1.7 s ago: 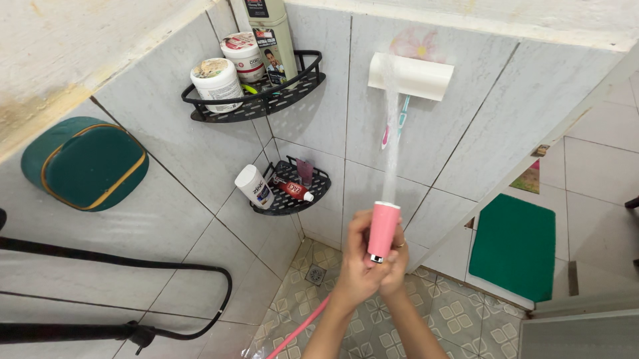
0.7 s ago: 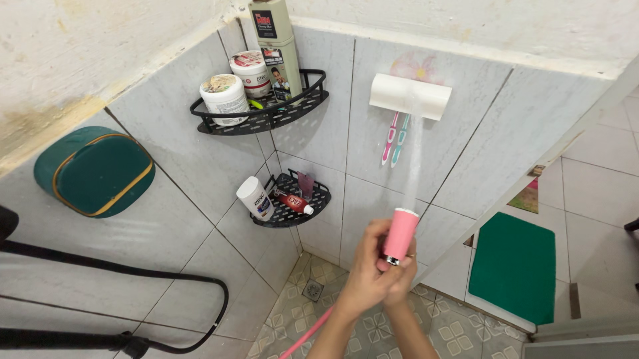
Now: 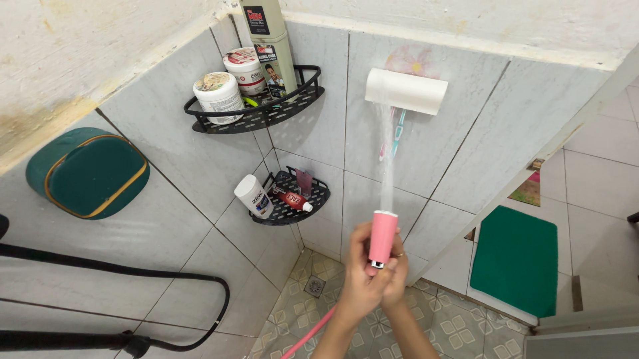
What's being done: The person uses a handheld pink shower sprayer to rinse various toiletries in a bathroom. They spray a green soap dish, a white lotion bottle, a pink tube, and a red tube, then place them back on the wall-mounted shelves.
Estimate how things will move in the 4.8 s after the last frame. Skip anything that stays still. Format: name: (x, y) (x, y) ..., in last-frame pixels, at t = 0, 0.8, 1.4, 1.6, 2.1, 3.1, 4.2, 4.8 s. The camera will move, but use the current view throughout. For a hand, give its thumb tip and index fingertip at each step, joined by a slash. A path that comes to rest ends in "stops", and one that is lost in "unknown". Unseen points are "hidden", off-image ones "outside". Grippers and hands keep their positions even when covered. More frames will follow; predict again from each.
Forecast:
pink handheld sprayer: (382, 239) (385, 244) (388, 246) (408, 246) (388, 246) (393, 250) (398, 249) (428, 263)
left hand: (394, 260)/(379, 226) (400, 268)/(378, 228) (402, 269)/(381, 228) (412, 272)/(397, 232) (403, 273)/(381, 231) (400, 278)/(384, 237) (408, 280)/(388, 235) (425, 295)/(415, 254)
right hand: (379, 258)/(375, 239) (381, 261)/(380, 240) (380, 260)/(384, 238) (383, 269)/(393, 247) (373, 263)/(382, 243) (377, 275)/(387, 245) (376, 269)/(388, 247) (406, 281)/(399, 258)

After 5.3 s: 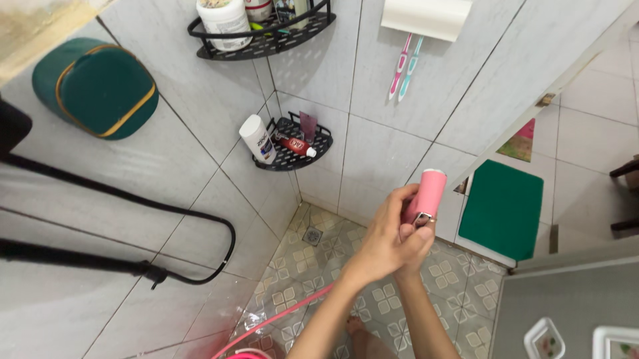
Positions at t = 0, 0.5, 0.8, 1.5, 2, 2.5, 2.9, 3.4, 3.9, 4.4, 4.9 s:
pink handheld sprayer: (427, 198) (431, 230) (450, 213) (424, 201) (396, 177) (348, 158) (321, 157) (300, 146) (287, 165) (261, 204) (263, 209)
left hand: (428, 231)/(415, 187) (355, 246)/(348, 206) (356, 255)/(351, 216) (350, 249)/(341, 208) (335, 246)/(320, 207) (310, 244)/(290, 205) (286, 244)/(258, 207) (267, 247)/(234, 212) (255, 251)/(221, 218) (228, 269)/(193, 238) (222, 277)/(186, 247)
right hand: (407, 227)/(414, 211) (423, 265)/(419, 216) (449, 237)/(439, 206) (428, 227)/(410, 198) (401, 205)/(384, 176) (356, 186)/(339, 160) (328, 183)/(313, 160) (310, 172)/(293, 153) (297, 191)/(281, 173) (274, 233)/(256, 210) (273, 240)/(258, 214)

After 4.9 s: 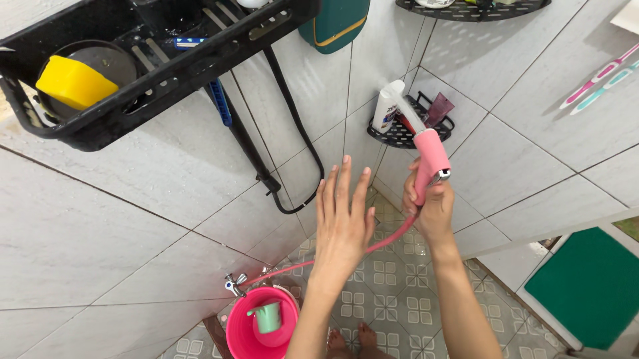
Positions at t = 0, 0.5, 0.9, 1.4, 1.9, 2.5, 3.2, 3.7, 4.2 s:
pink handheld sprayer: (431, 162) (442, 154) (439, 156) (437, 149) (468, 104) (444, 122) (422, 146) (416, 152) (418, 151)
left hand: (370, 208)/(364, 167) (376, 207)/(370, 166) (375, 206)/(369, 165) (376, 196)/(371, 154) (413, 150)/(412, 109) (400, 122)/(399, 99) (385, 119)/(386, 98) (387, 120)/(399, 96) (397, 112)/(382, 96)
right hand: (444, 190)/(412, 167) (452, 185)/(422, 161) (448, 186)/(417, 161) (447, 182)/(417, 155) (480, 132)/(447, 111) (460, 139)/(427, 131) (433, 153)/(411, 155) (428, 158)/(406, 161) (429, 156)/(407, 160)

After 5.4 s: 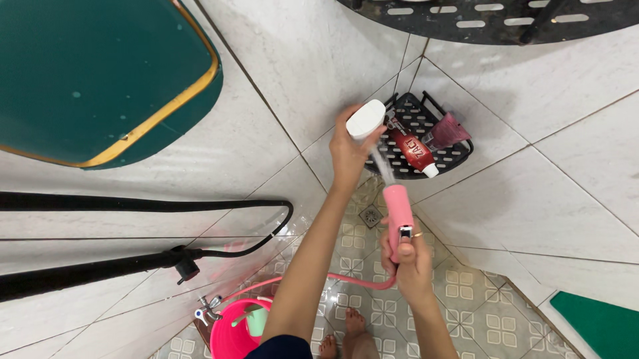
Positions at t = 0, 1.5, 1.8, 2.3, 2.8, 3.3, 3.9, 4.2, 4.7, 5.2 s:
pink handheld sprayer: (399, 217) (425, 220) (412, 229) (401, 226) (410, 214) (403, 216) (399, 214) (387, 216) (391, 217) (396, 229)
white ZINC shampoo bottle: (365, 125) (379, 125) (384, 117) (374, 128) (376, 130) (372, 128) (381, 133) (376, 132) (381, 130) (381, 127)
left hand: (383, 129)/(359, 109) (387, 111)/(380, 102) (362, 96)/(376, 96) (361, 122)/(362, 110) (392, 136)/(373, 106) (384, 141)/(360, 118) (391, 107)/(388, 104) (402, 122)/(390, 117) (391, 108)/(391, 100) (380, 152)/(366, 131)
right hand: (409, 244)/(386, 221) (437, 261)/(409, 220) (419, 270)/(399, 230) (408, 260)/(387, 227) (420, 251)/(396, 218) (410, 250)/(389, 220) (407, 249)/(386, 218) (394, 246)/(375, 221) (399, 246)/(377, 222) (401, 250)/(383, 231)

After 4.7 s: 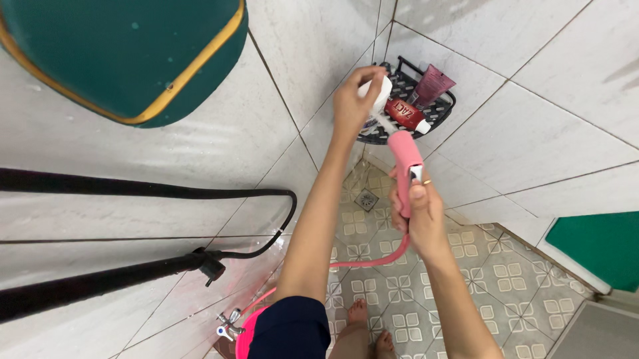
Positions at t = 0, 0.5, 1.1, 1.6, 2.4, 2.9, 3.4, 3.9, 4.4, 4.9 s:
pink handheld sprayer: (407, 164) (413, 178) (406, 184) (377, 268) (393, 358) outside outside outside outside outside
white ZINC shampoo bottle: (375, 98) (370, 102) (355, 104) (332, 169) (322, 249) (324, 259) (309, 277) (322, 292) (328, 294) (328, 281)
left hand: (381, 75)/(379, 69) (374, 128)/(357, 110) (377, 116)/(347, 101) (336, 168)/(320, 160) (326, 239)/(315, 235) (294, 248)/(321, 249) (287, 278)/(299, 257) (339, 304)/(311, 270) (346, 312)/(307, 276) (343, 298)/(308, 272)
right hand: (423, 184)/(393, 176) (423, 193)/(399, 187) (422, 209)/(392, 194) (390, 295)/(371, 275) outside/(383, 358) outside outside outside outside outside

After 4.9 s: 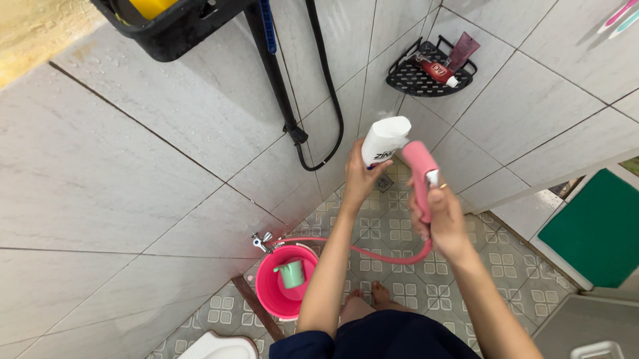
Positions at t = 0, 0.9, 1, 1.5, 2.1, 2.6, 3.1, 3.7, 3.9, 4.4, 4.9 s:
pink handheld sprayer: (422, 172) (430, 173) (430, 172) (413, 187) (435, 182) (427, 188) (419, 198) (436, 191) (421, 203) (415, 218) (414, 223)
white ZINC shampoo bottle: (383, 147) (380, 146) (380, 146) (380, 149) (381, 151) (379, 151) (382, 159) (384, 155) (380, 150) (375, 154) (354, 156)
left hand: (391, 161)/(371, 138) (388, 160)/(366, 136) (387, 161)/(366, 136) (387, 162)/(364, 138) (388, 165)/(368, 140) (388, 165)/(365, 139) (395, 172)/(368, 146) (396, 163)/(365, 134) (385, 152)/(363, 130) (376, 146)/(367, 128) (318, 154)/(361, 126)
right hand: (441, 191)/(410, 186) (447, 186)/(414, 186) (449, 188)/(415, 186) (436, 210)/(405, 203) (455, 202)/(420, 194) (448, 207)/(413, 201) (442, 226)/(408, 211) (452, 212)/(421, 204) (438, 222)/(412, 215) (427, 237)/(406, 226) (424, 249)/(405, 235)

